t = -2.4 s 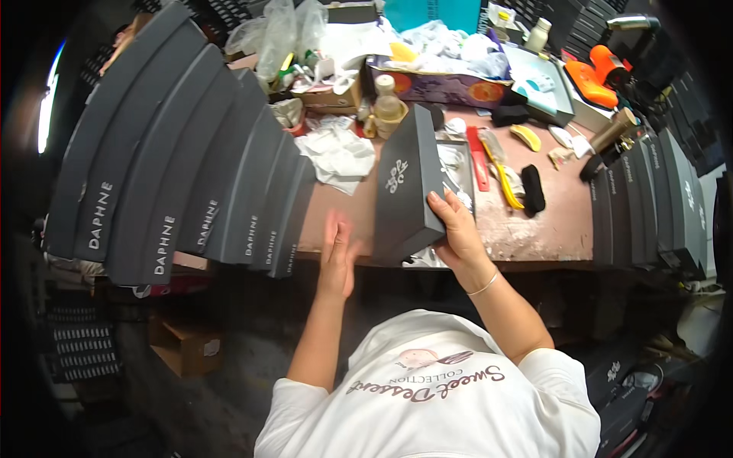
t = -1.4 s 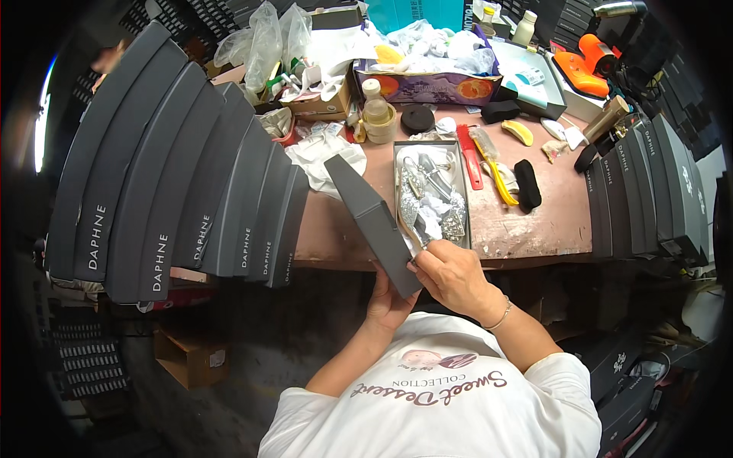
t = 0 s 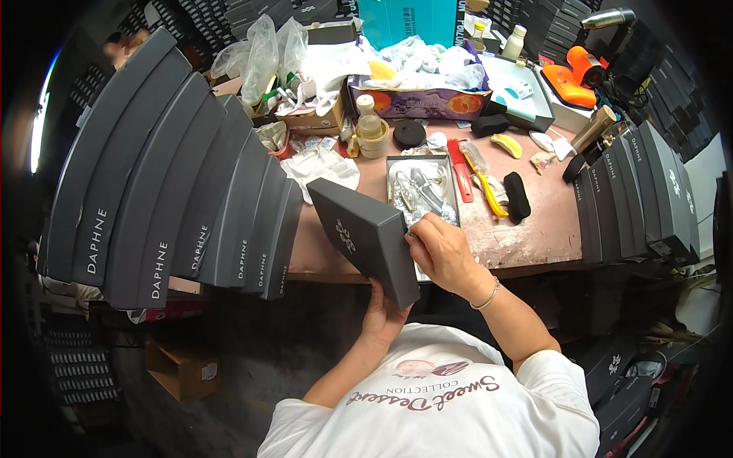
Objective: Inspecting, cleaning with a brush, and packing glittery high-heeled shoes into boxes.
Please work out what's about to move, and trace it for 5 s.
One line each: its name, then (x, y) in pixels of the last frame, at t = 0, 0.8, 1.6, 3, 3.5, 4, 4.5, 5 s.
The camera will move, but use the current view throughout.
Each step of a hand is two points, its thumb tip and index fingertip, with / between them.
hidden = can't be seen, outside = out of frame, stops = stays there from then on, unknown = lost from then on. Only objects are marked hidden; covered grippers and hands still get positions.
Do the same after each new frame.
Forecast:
small dark scrap of tape: hidden (439, 197) (425, 231) (426, 236) (453, 202) (416, 236) (426, 234) (436, 230)
left hand: (373, 280)/(393, 267) (371, 282)/(389, 269) (373, 283)/(393, 272) (374, 284)/(390, 274) stops
right hand: (411, 239)/(416, 235) (447, 203)/(441, 211) (422, 241)/(427, 246) (427, 240)/(433, 234) (455, 208)/(449, 216) (414, 249)/(421, 240) (424, 247)/(429, 252) (438, 225)/(442, 240)

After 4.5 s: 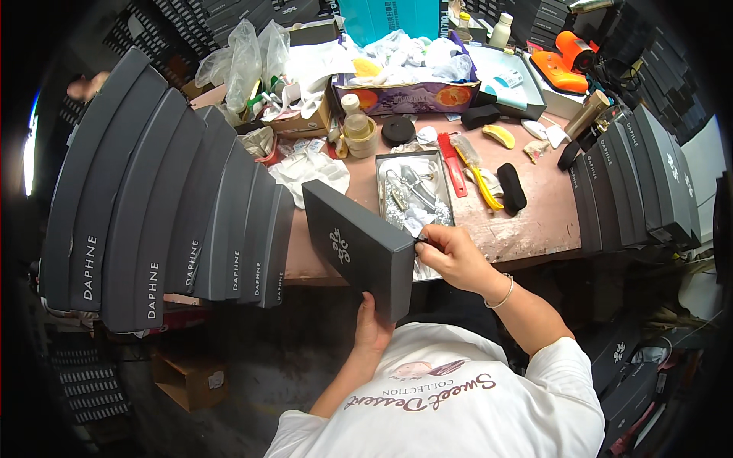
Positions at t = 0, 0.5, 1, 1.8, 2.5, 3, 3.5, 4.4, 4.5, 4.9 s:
dark gray shoebox lid: (357, 246) (360, 245) (357, 246) (353, 246) (355, 249) (339, 228) (339, 250) (339, 213) stops
small dark scrap of tape: (418, 235) (428, 231) (419, 242) (408, 246) (410, 254) (400, 260) (449, 236) (430, 274) (428, 273) (409, 268)
left hand: (364, 291)/(381, 279) (366, 291)/(383, 280) (364, 291)/(381, 281) (354, 292)/(375, 285) (350, 296)/(365, 286) (399, 281)/(383, 237) (369, 268)/(364, 248) (426, 280)/(427, 263) (423, 279)/(425, 266) (403, 259)/(400, 259)
right hand: (417, 248)/(423, 252) (429, 226)/(435, 240) (416, 255)/(422, 244) (410, 252)/(417, 260) (409, 262)/(416, 259) (403, 264)/(410, 265) (453, 236)/(443, 245) (445, 268)/(421, 276) (442, 273)/(420, 281) (423, 275)/(402, 271)

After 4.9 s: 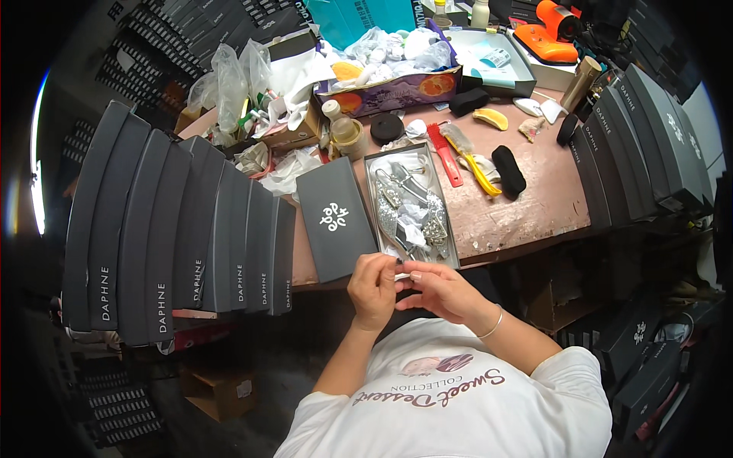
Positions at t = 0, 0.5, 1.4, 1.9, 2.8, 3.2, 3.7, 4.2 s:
small dark scrap of tape: (400, 267) (376, 274) (408, 268) hidden hidden hidden hidden hidden
left hand: (393, 259)/(391, 259) (364, 272)/(369, 273) (389, 266)/(400, 264) (432, 278)/(444, 275) (493, 326)/(488, 316) (495, 325)/(490, 315) (488, 318)/(488, 308) (421, 246)/(420, 224)
right hand: (414, 273)/(393, 271) (415, 273)/(403, 259) (417, 279)/(411, 259) (453, 281)/(453, 273) (551, 306)/(550, 307) (540, 312)/(539, 312) (541, 321)/(543, 322) (464, 207)/(462, 199)

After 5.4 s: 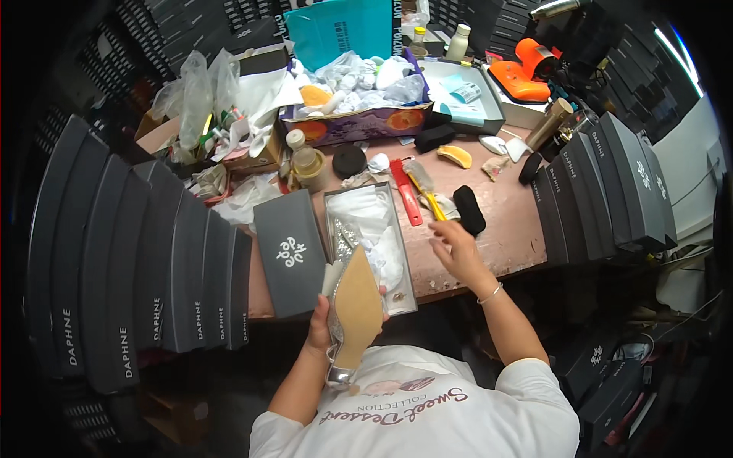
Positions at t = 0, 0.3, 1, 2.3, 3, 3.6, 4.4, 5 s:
glittery silver high-heeled shoe: (353, 315) (366, 293) (370, 343) (315, 302) (305, 296) (329, 323) (351, 361) (348, 364)
yellow and white cleaning pad: (455, 155) (447, 154) (422, 276) (342, 206) (303, 140) (322, 129) (353, 338) (325, 331)
left hand: (318, 296)/(370, 278) (342, 275)/(381, 258) (343, 322)/(376, 299) (278, 279)/(318, 263) (269, 277)/(312, 253) (293, 305)/(331, 284) (318, 339)/(351, 319) (307, 341)/(343, 321)
right hand: (435, 240)/(435, 225) (451, 162)/(454, 150) (429, 269)/(411, 264) (341, 210)/(339, 199) (309, 146)/(302, 127) (322, 137)/(318, 117) (364, 362)/(365, 358) (343, 357)/(341, 351)

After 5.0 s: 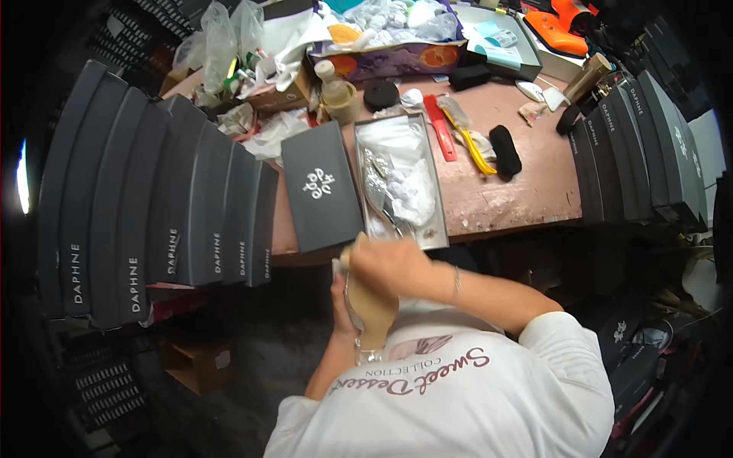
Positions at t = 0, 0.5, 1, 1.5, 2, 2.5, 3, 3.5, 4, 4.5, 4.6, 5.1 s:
glittery silver high-heeled shoe: (372, 301) (375, 302) (370, 298) (313, 206) (296, 176) stops
glittery silver high-heeled shoe: (377, 190) (377, 190) (377, 190) (377, 190) (382, 186) (370, 184) (366, 167) (371, 269) (377, 294) (349, 253) (348, 243) (332, 201)
yellow and white cleaning pad: (350, 259) (359, 254) (373, 248) (408, 196) (393, 206) (417, 186) (428, 196) (371, 280) (357, 251) (389, 175) (383, 164) (323, 66)
left hand: (331, 272)/(371, 253) (336, 275)/(377, 258) (332, 268)/(375, 253) (311, 182)/(295, 157) (342, 196)/(326, 174) (316, 161)/(345, 154) (331, 143)/(358, 134) (348, 224)/(378, 222) (352, 249)/(385, 241) (320, 215)/(358, 206) (315, 204)/(353, 194) (302, 168)/(334, 153)
right hand: (367, 289)/(366, 282) (376, 285)/(376, 280) (389, 285)/(390, 280) (407, 175)/(398, 179) (381, 199)/(387, 202) (401, 170)/(394, 178) (413, 188)/(404, 192) (386, 273)/(388, 266) (370, 259)/(372, 255) (393, 157)/(382, 158) (380, 147)/(374, 146) (335, 72)/(325, 60)

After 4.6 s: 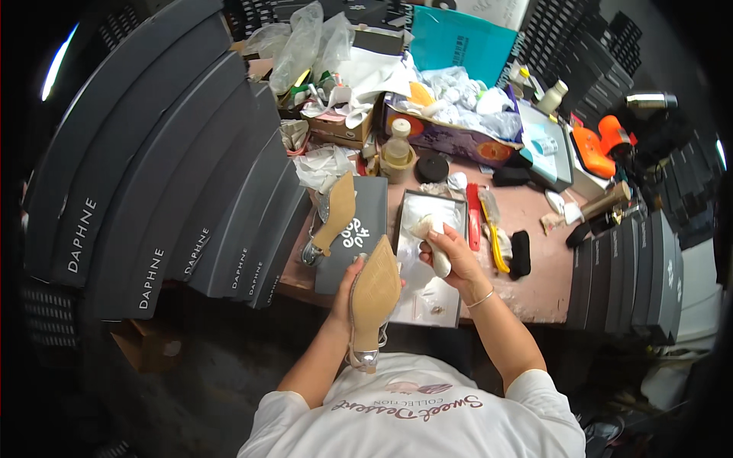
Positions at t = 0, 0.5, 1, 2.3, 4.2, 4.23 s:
glittery silver high-heeled shoe: (373, 301) (370, 256) (366, 262) (381, 353) (369, 299) (369, 298)
yellow and white cleaning pad: (433, 243) (399, 122) (476, 162) (397, 360) (500, 260) (501, 259)
clear plastic bottle with white cap: (397, 147) (398, 146) (450, 140) (415, 156) stops
left hand: (355, 255)/(390, 257) (352, 214)/(385, 212) (347, 218)/(382, 218) (372, 318)/(402, 315) (350, 260)/(384, 258) (348, 252)/(381, 252)
right hand: (433, 225)/(425, 220) (406, 132)/(402, 115) (476, 141)/(485, 137) (399, 350)/(401, 346) (464, 267)/(477, 244) (453, 278)/(464, 251)

